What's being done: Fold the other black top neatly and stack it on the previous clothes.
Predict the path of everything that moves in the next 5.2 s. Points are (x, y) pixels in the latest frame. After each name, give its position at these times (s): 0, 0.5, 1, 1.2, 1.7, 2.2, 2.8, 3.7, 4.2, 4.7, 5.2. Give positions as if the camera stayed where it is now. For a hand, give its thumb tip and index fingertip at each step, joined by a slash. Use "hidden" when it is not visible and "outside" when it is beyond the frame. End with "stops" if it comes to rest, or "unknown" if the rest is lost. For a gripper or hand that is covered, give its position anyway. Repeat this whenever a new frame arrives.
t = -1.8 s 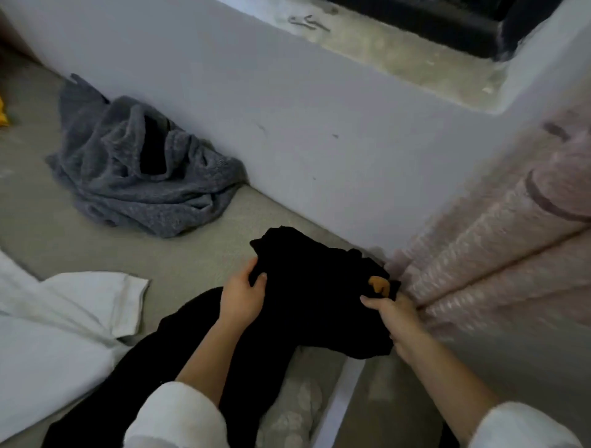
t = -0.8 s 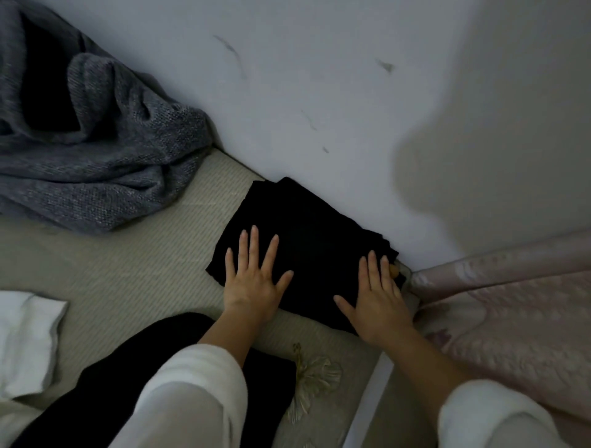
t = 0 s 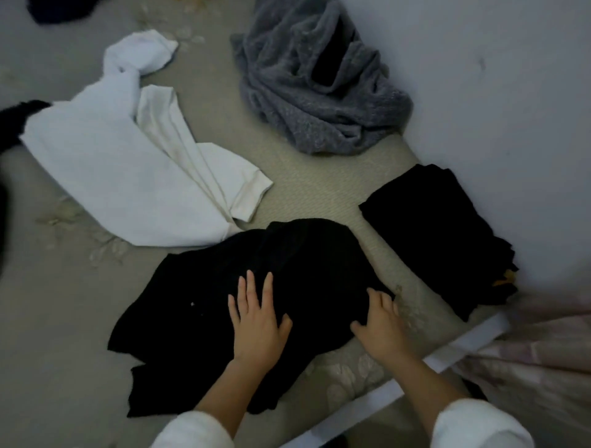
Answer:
plain black long-sleeve top: (249, 305) (268, 309) (215, 283) (131, 293) outside outside outside outside outside outside outside
left hand: (288, 308)/(265, 271) (258, 377)/(266, 384) outside unknown
right hand: (351, 315)/(368, 282) (357, 361)/(351, 353) (213, 266)/(233, 285) unknown

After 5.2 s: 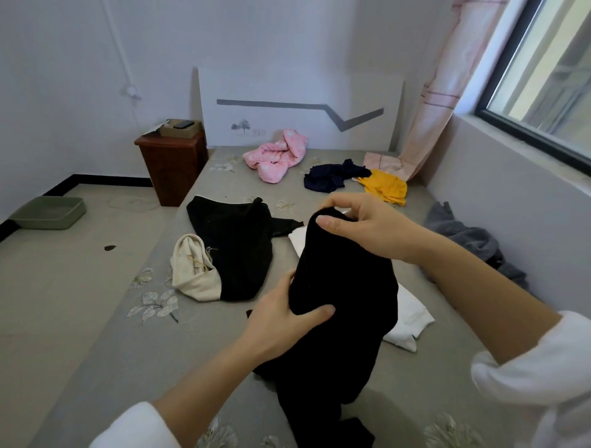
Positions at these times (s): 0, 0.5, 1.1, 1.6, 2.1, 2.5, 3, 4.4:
plain black long-sleeve top: (340, 319) (348, 298) (322, 291) (277, 295) (287, 226) (288, 308) (281, 379) (279, 370)
left hand: (324, 305)/(312, 267) (330, 318)/(310, 298) (230, 240)/(241, 239) (177, 218)/(170, 226) (169, 192)/(177, 173) (160, 334)/(178, 325) outside (232, 306)/(227, 295)
right hand: (316, 217)/(312, 221) (333, 190)/(332, 195) (402, 281)/(400, 253) (421, 228)/(420, 227) (427, 200)/(413, 193) (413, 326)/(399, 320) outside (317, 316)/(319, 306)

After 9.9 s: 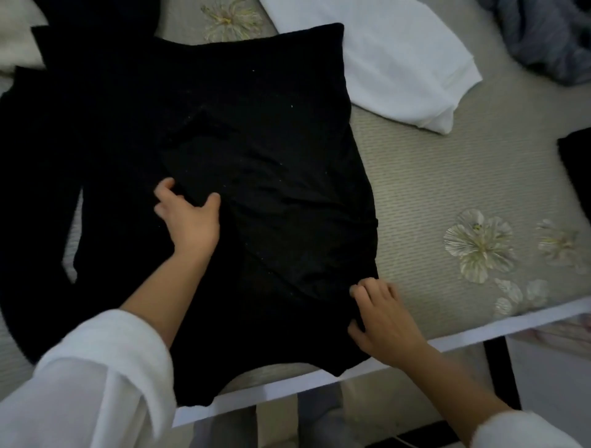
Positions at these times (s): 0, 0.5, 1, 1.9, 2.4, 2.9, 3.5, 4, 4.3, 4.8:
plain black long-sleeve top: (226, 212) (227, 211) (226, 217) (194, 225) (170, 219) (218, 216) (208, 219) (212, 217) (222, 217) (255, 212)
left hand: (214, 193)/(176, 178) (201, 179)/(188, 161) (175, 187)/(157, 138) outside (37, 198)/(24, 181) (85, 307)/(29, 269) (109, 336)/(59, 283) (161, 345)/(154, 288) (161, 363)/(167, 290) (197, 302)/(187, 268)
right hand: (351, 325)/(354, 298) (349, 276)/(365, 282) (299, 266)/(308, 210) (191, 257)/(203, 188) (189, 256)/(200, 187) (193, 216)/(200, 185) (128, 166)/(145, 154) (239, 121)/(229, 114) (249, 99)/(249, 93) (311, 125)/(327, 118)

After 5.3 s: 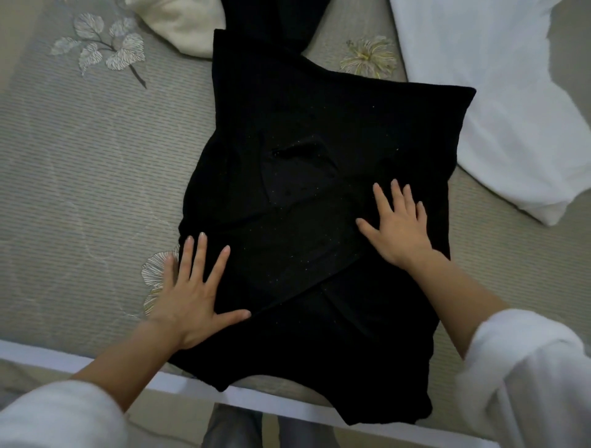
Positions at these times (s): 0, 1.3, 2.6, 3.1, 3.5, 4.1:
plain black long-sleeve top: (319, 236) (306, 257) (306, 247) stops
left hand: (248, 308)/(220, 242) (210, 347)/(196, 355) (225, 162)/(226, 153) (310, 247)/(318, 223) (300, 235)/(289, 195) (330, 269)/(319, 229)
right hand: (358, 220)/(378, 182) (398, 407)/(366, 377) (423, 198)/(436, 192) (333, 243)/(332, 215) (404, 251)/(429, 223) (421, 273)/(416, 272)

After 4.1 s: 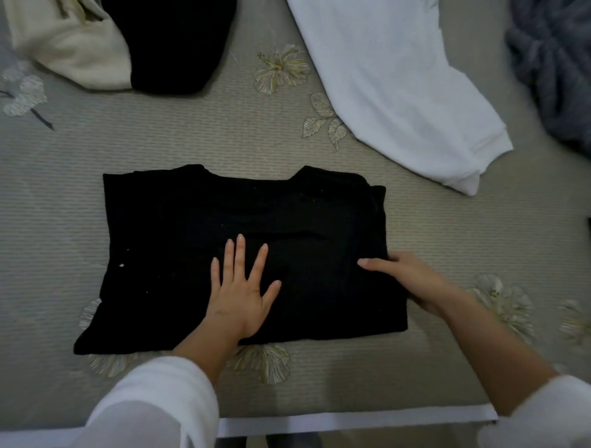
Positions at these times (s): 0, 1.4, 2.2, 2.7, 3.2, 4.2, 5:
plain black long-sleeve top: (248, 260) (174, 257) (119, 298) (138, 294) (140, 303) outside outside
left hand: (277, 278)/(259, 241) (121, 313)/(103, 294) (94, 321)/(55, 290) (92, 331)/(36, 315) (72, 332)/(64, 325) outside outside
right hand: (357, 265)/(358, 263) (219, 257)/(249, 242) (118, 278)/(116, 240) (186, 220)/(218, 189) (220, 278)/(221, 272) outside outside

